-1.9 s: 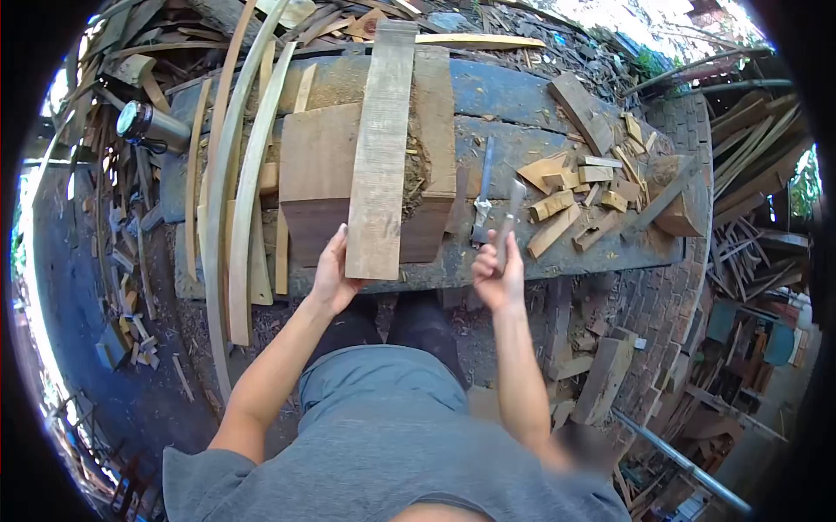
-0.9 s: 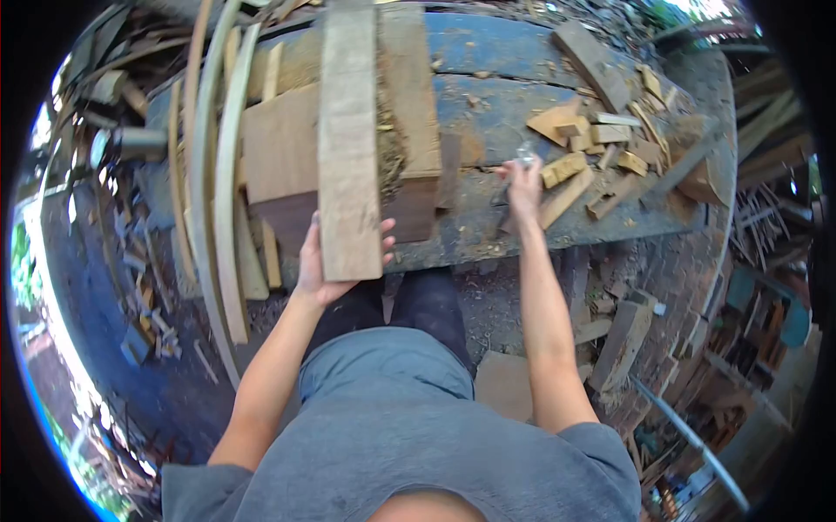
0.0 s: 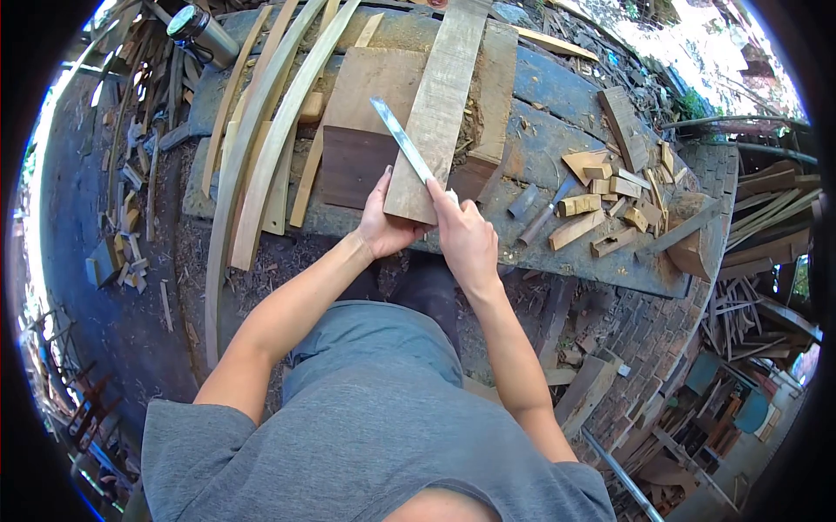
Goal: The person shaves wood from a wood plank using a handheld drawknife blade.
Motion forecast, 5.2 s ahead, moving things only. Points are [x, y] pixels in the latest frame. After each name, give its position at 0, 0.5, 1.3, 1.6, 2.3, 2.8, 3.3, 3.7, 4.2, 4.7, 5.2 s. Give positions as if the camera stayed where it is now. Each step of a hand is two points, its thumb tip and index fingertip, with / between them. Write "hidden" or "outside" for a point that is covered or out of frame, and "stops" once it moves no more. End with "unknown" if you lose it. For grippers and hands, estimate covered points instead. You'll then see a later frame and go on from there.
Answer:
long thin steel blade with wrapped grip: [406, 146] [398, 137] [420, 115] [420, 165] [431, 86] [434, 89] [433, 101] [428, 89] [432, 93] [417, 116] [375, 169]
right hand: [446, 217]/[432, 183] [437, 198]/[424, 169] [451, 179]/[440, 148] [456, 236]/[442, 201] [452, 138]/[446, 117] [456, 138]/[450, 118] [456, 158]/[449, 131] [455, 142]/[447, 119] [453, 147]/[448, 124] [446, 178]/[432, 144] [420, 234]/[398, 199]

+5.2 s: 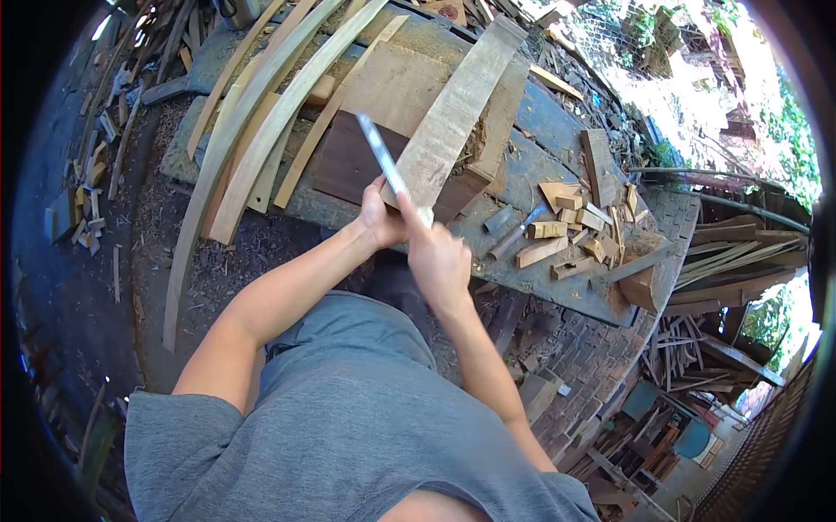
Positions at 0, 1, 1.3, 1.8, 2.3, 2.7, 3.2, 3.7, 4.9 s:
long thin steel blade with wrapped grip: [387, 163] [395, 178] [400, 197] [434, 170] [435, 176] [433, 167] [414, 181] [394, 176] [435, 128]
left hand: [387, 171]/[423, 173] [396, 176]/[435, 181] [401, 181]/[435, 191] [402, 182]/[437, 191] [401, 178]/[435, 186] [398, 170]/[434, 180] [394, 169]/[426, 175] [394, 170]/[428, 176] [389, 159]/[429, 177]
right hand: [421, 232]/[406, 195] [423, 254]/[413, 215] [427, 280]/[418, 241] [445, 245]/[443, 207] [443, 255]/[444, 217] [443, 240]/[440, 201] [436, 256]/[430, 221] [431, 254]/[414, 217] [454, 189]/[446, 156]

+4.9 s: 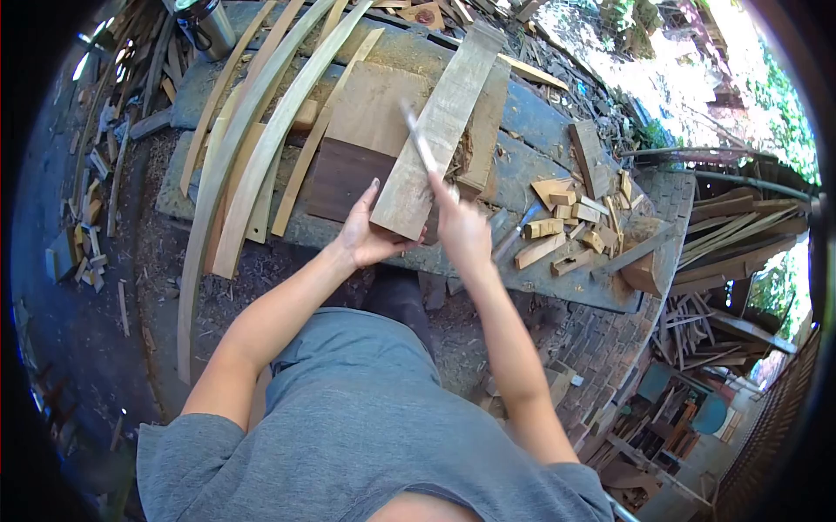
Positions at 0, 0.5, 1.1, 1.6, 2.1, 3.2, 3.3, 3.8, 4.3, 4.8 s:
long thin steel blade with wrapped grip: [421, 146] [429, 153] [446, 121] [457, 92] [460, 77] [446, 110] [447, 115] [446, 136] [441, 133] [438, 144]
left hand: [379, 181]/[420, 194] [408, 197]/[418, 201] [407, 182]/[426, 191] [409, 184]/[402, 184] [443, 184]/[419, 135] [466, 152]/[449, 109] [460, 155]/[442, 109] [441, 137]/[427, 96] [434, 130]/[420, 92] [423, 147]/[417, 102]
right hand: [445, 204]/[434, 173] [450, 220]/[441, 185] [467, 179]/[459, 149] [473, 140]/[466, 115] [478, 124]/[467, 99] [471, 169]/[460, 139] [473, 178]/[462, 145] [468, 202]/[457, 164] [463, 198]/[453, 162] [463, 206]/[453, 170]

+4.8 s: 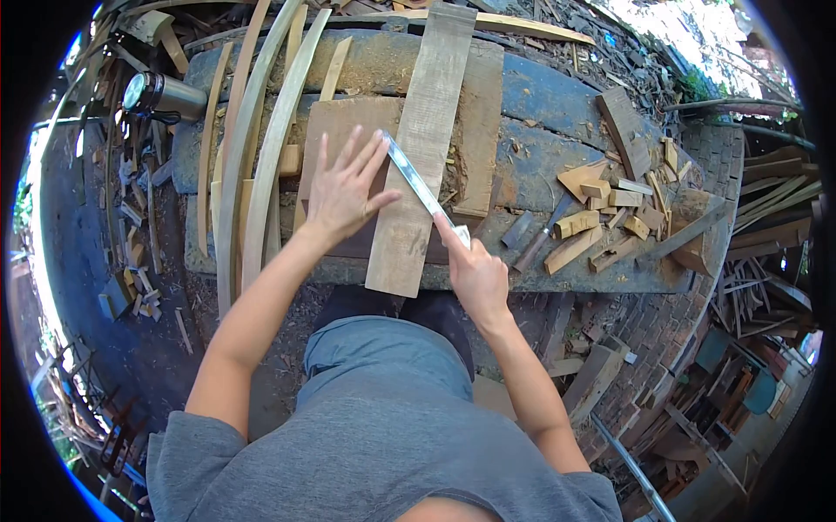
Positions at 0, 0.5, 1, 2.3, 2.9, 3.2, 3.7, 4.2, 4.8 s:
long thin steel blade with wrapped grip: [417, 183] [417, 177] [429, 150] [439, 108] [457, 81] [507, 79] [507, 147] [473, 143] [474, 150]
left hand: [401, 191]/[386, 135] [404, 190]/[383, 134] [410, 164]/[396, 112] [414, 113]/[401, 75] [452, 140]/[403, 86] [447, 156]/[426, 95] [457, 166]/[446, 114] [447, 144]/[453, 104] [451, 156]/[451, 106]
right hand: [456, 247]/[437, 214] [461, 237]/[439, 205] [471, 212]/[452, 179] [475, 165]/[456, 130] [475, 125]/[466, 95] [517, 150]/[521, 122] [512, 194]/[521, 167] [495, 210]/[486, 175] [506, 219]/[490, 177]

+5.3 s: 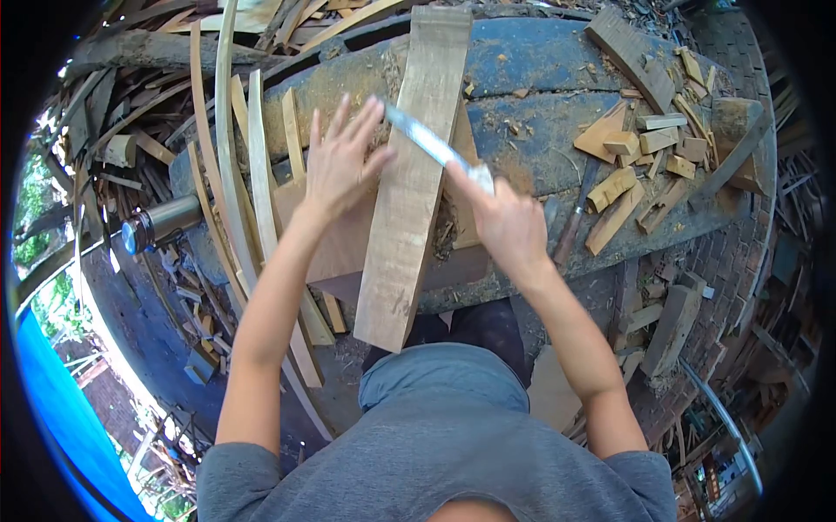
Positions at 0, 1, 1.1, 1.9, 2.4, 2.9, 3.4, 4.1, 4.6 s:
long thin steel blade with wrapped grip: [428, 141] [430, 109] [433, 129] [433, 145] [433, 141] [436, 120] [436, 108] [430, 63] [425, 91]
left hand: [399, 153]/[379, 103] [403, 127]/[381, 77] [409, 149]/[388, 95] [385, 109]/[373, 122] [385, 97]/[368, 111] [390, 86]/[379, 99] [387, 77]/[381, 91] [379, 35]/[376, 46] [371, 56]/[369, 71]
right hand: [484, 195]/[452, 160] [484, 161]/[452, 128] [492, 187]/[463, 152] [492, 194]/[464, 161] [499, 193]/[464, 160] [505, 175]/[470, 144] [504, 157]/[471, 129] [491, 103]/[460, 78] [483, 148]/[453, 117]

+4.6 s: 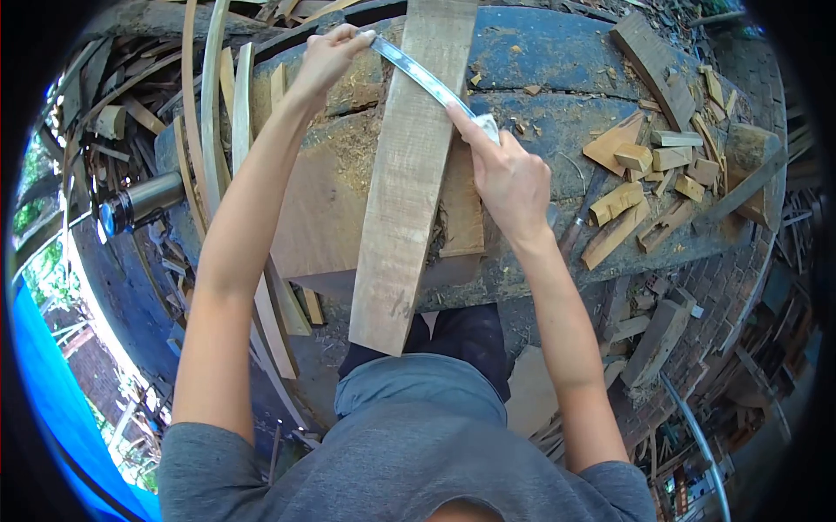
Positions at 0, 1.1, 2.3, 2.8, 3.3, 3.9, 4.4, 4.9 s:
long thin steel blade with wrapped grip: [425, 78] [422, 182] [428, 68] [418, 60] [431, 52] [435, 91] [429, 112] [418, 160]
left hand: [369, 34]/[365, 51] [366, 121]/[358, 112] [365, 35]/[364, 51] [360, 30]/[358, 51] [367, 16]/[368, 32] [376, 49]/[374, 71] [376, 64]/[376, 83] [378, 98]/[375, 111]
right hand: [485, 149]/[454, 112] [477, 251]/[452, 218] [491, 118]/[463, 85] [485, 118]/[455, 86] [496, 107]/[464, 75] [501, 152]/[472, 117] [490, 182]/[466, 143] [474, 239]/[449, 204]

